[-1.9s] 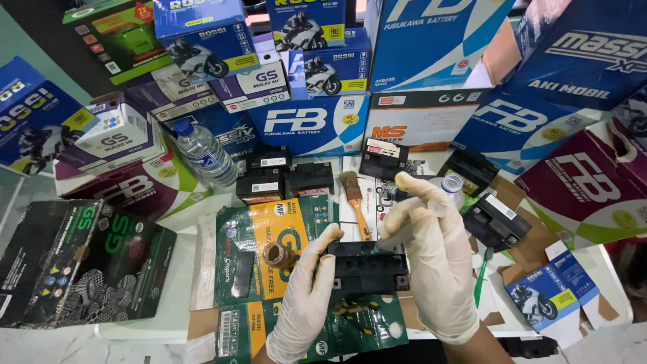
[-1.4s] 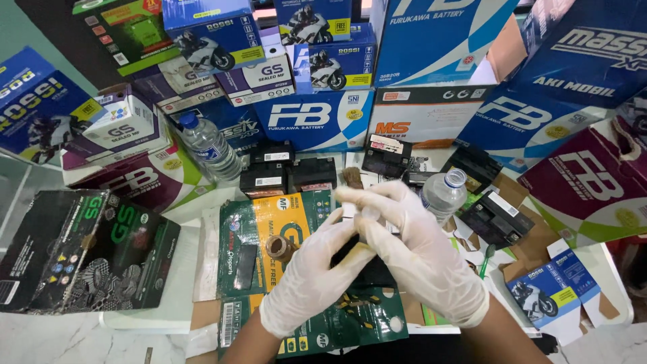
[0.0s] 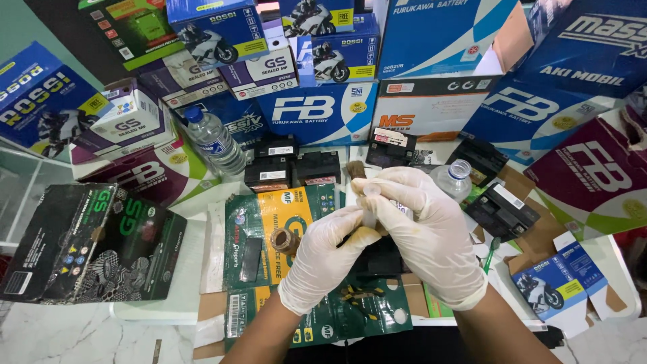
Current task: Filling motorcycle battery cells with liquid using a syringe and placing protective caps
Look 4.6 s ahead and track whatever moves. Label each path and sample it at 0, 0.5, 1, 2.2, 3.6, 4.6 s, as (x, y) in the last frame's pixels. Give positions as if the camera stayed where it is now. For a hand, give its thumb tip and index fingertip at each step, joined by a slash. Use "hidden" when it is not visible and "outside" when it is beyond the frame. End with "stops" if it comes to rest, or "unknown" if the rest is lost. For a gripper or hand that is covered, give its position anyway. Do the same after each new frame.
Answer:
clear plastic syringe: (369, 209) (370, 208) (370, 207) (369, 206) (413, 269) (303, 305)
left hand: (376, 237)/(376, 222) (376, 237)/(379, 216) (376, 237)/(378, 219) (376, 239)/(380, 223) (336, 323)/(351, 293) (284, 284)/(299, 283)
right hand: (369, 209)/(362, 188) (370, 205)/(363, 183) (369, 200)/(364, 182) (367, 197)/(362, 177) (470, 273)/(468, 260) (322, 341)/(306, 298)

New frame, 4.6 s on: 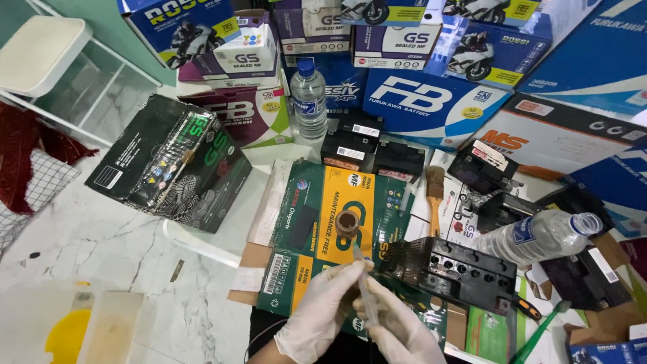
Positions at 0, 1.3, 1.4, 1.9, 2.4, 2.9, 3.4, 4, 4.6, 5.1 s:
clear plastic syringe: (367, 293) (360, 282) (360, 281) (362, 282) (468, 316) (597, 274) (588, 272) (564, 261) (555, 255) (555, 253)
left hand: (358, 266)/(372, 271) (351, 254)/(364, 259) (351, 255)/(365, 259) (352, 255)/(368, 261) (380, 326)/(405, 328) (425, 305)/(444, 296) (503, 268)/(516, 253) (537, 290)/(548, 268) (544, 283)/(544, 272) (540, 284)/(544, 274)
right hand: (373, 335)/(367, 286) (361, 308)/(356, 274) (361, 306)/(356, 275) (367, 314)/(372, 270) (484, 358)/outside (600, 287)/outside (592, 279)/(638, 235) (564, 275)/(573, 244) (569, 265)/(574, 240) (572, 260)/(573, 233)

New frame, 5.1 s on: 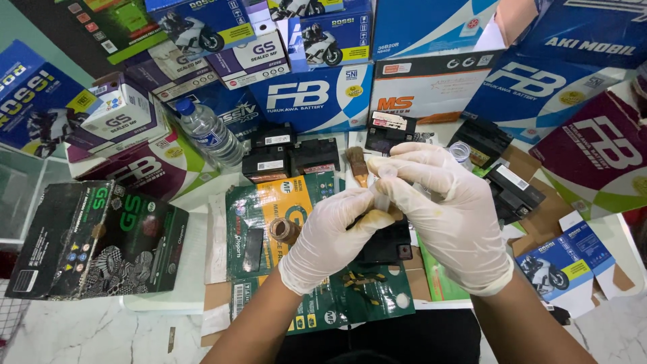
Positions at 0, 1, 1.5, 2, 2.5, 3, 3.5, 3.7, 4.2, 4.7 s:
left hand: (387, 222)/(390, 212) (385, 223)/(389, 213) (386, 224)/(391, 212) (386, 225)/(393, 208) (384, 220)/(391, 207) (374, 197)/(385, 169) (378, 208)/(381, 181) (380, 207)/(386, 181) stops
right hand: (387, 193)/(382, 171) (384, 188)/(382, 167) (388, 182)/(384, 161) (388, 177)/(381, 155) (391, 183)/(383, 161) (381, 192)/(378, 167) (381, 196)/(382, 173) (385, 190)/(386, 171) (385, 187)/(386, 165) (384, 182)/(382, 160)

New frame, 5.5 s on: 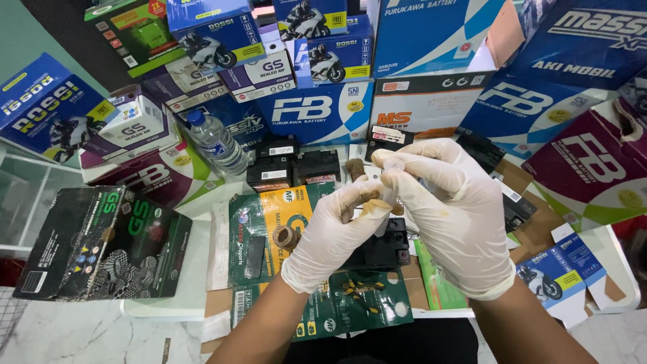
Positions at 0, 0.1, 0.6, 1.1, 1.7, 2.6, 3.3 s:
left hand: (382, 216)/(388, 190) (383, 215)/(392, 191) (385, 216)/(393, 195) (385, 215)/(394, 196) (386, 215)/(394, 195) (385, 217)/(393, 193) (386, 215)/(398, 199)
right hand: (387, 184)/(385, 158) (388, 184)/(386, 157) (388, 185)/(386, 159) (391, 180)/(388, 152) (395, 176)/(392, 147) (396, 175)/(394, 145) (415, 195)/(403, 148)

